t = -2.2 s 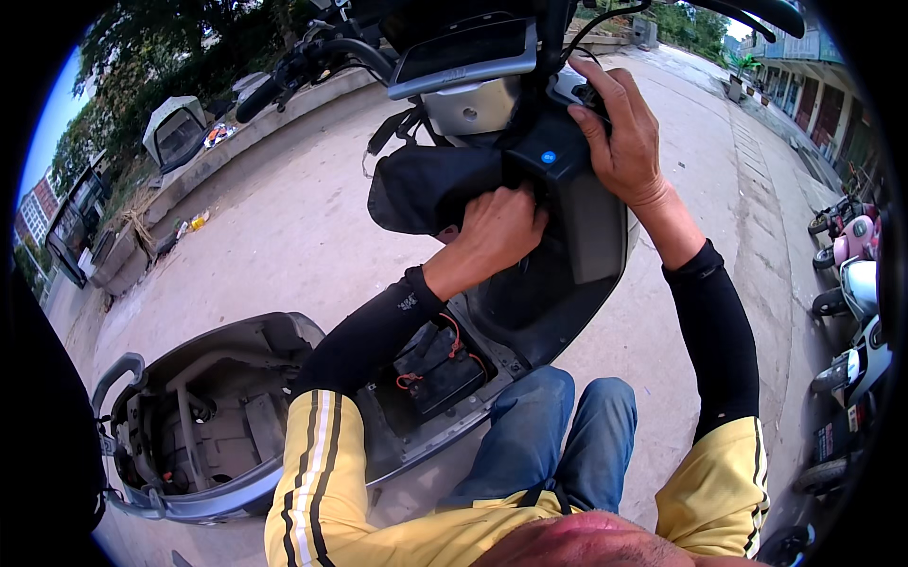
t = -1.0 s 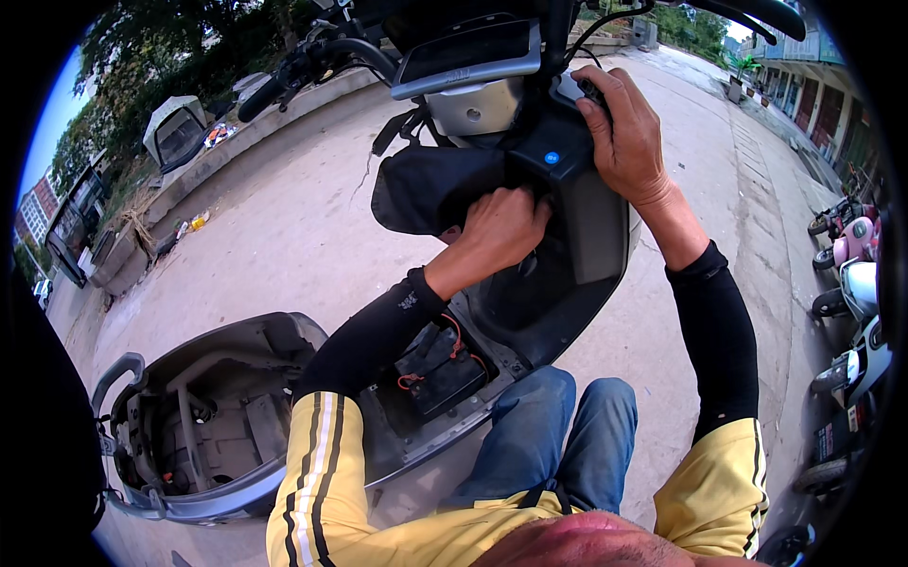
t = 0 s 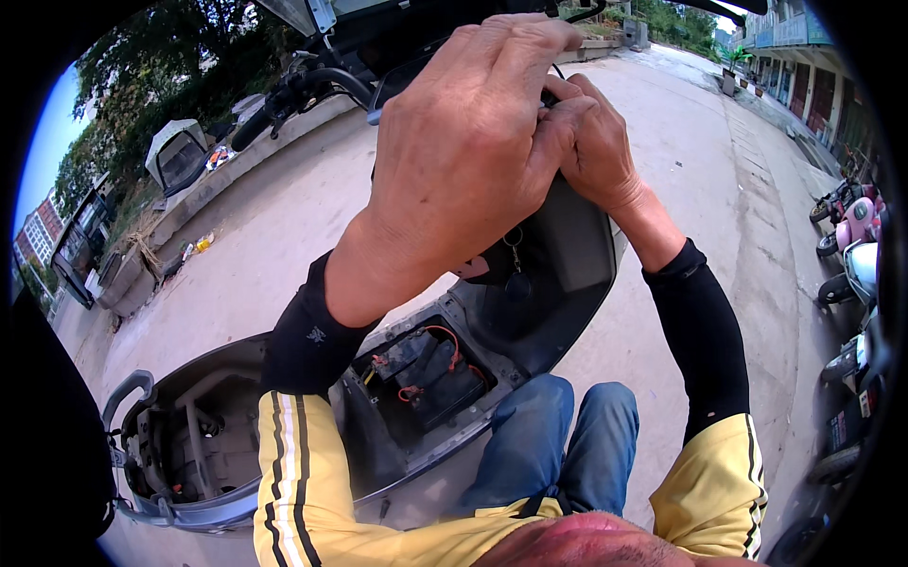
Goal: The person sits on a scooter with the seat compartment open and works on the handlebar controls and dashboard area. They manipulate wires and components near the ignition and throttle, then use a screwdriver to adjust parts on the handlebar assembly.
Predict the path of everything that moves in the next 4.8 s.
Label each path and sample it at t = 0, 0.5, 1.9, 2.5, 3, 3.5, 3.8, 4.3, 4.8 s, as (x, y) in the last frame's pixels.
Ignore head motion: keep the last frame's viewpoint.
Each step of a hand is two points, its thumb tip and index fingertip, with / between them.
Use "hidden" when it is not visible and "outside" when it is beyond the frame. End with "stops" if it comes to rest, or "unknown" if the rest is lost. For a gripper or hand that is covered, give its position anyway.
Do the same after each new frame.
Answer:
left hand: (576, 101)/(569, 43) outside outside outside (262, 92)/(269, 111) (246, 96)/(254, 121) (247, 97)/(252, 109) (249, 99)/(256, 110) (248, 97)/(254, 121)
right hand: (547, 109)/(547, 83) (551, 126)/(532, 99) (518, 144)/(522, 95) (537, 103)/(529, 80) (549, 104)/(542, 80) stops

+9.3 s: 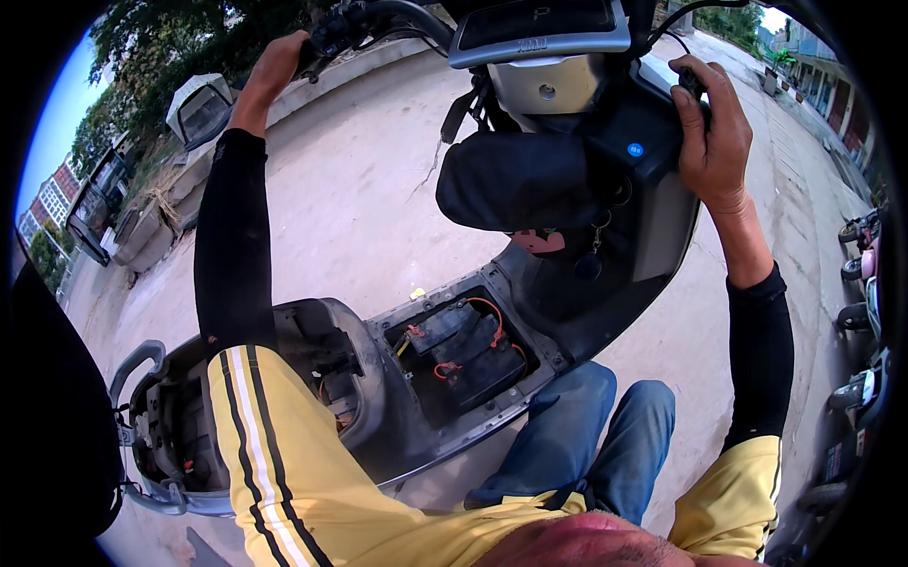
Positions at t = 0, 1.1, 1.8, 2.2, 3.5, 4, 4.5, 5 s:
small black switch on a cable: (690, 82) (693, 89) (728, 100) (750, 108) stops
right hand: (680, 86)/(680, 60) (656, 92)/(669, 53) (644, 116)/(655, 64) (787, 114)/(826, 71) unknown

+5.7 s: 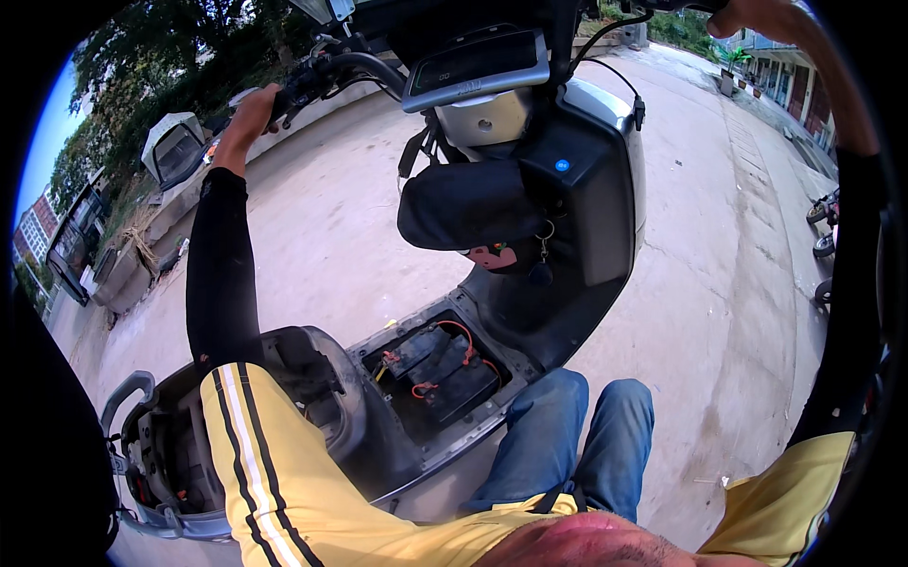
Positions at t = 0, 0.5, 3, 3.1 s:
left hand: (273, 84)/(276, 105) (273, 85)/(278, 104) (633, 136)/(635, 97) (630, 127)/(634, 95)
right hand: (714, 16)/outside (715, 21)/outside outside outside

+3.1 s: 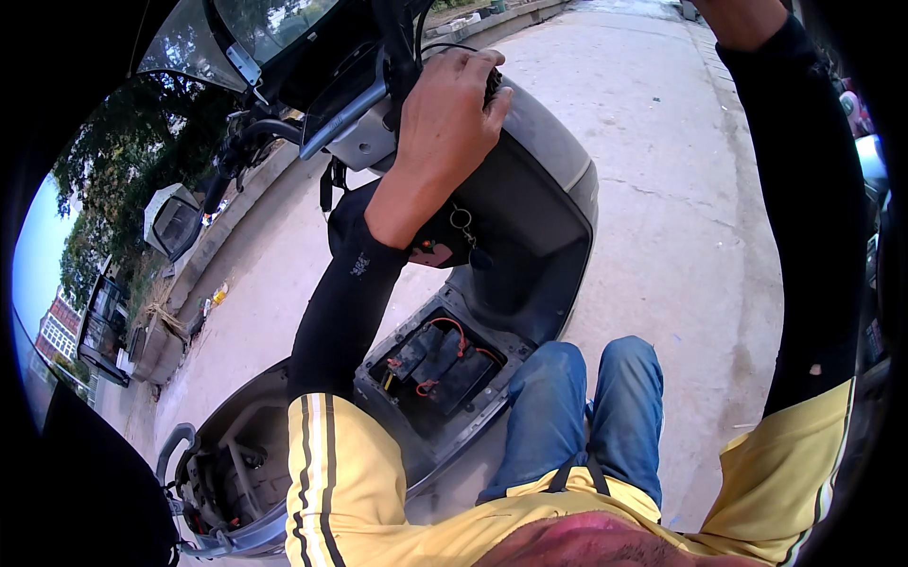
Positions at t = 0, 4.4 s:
small black switch on a cable: (492, 82) (510, 71)

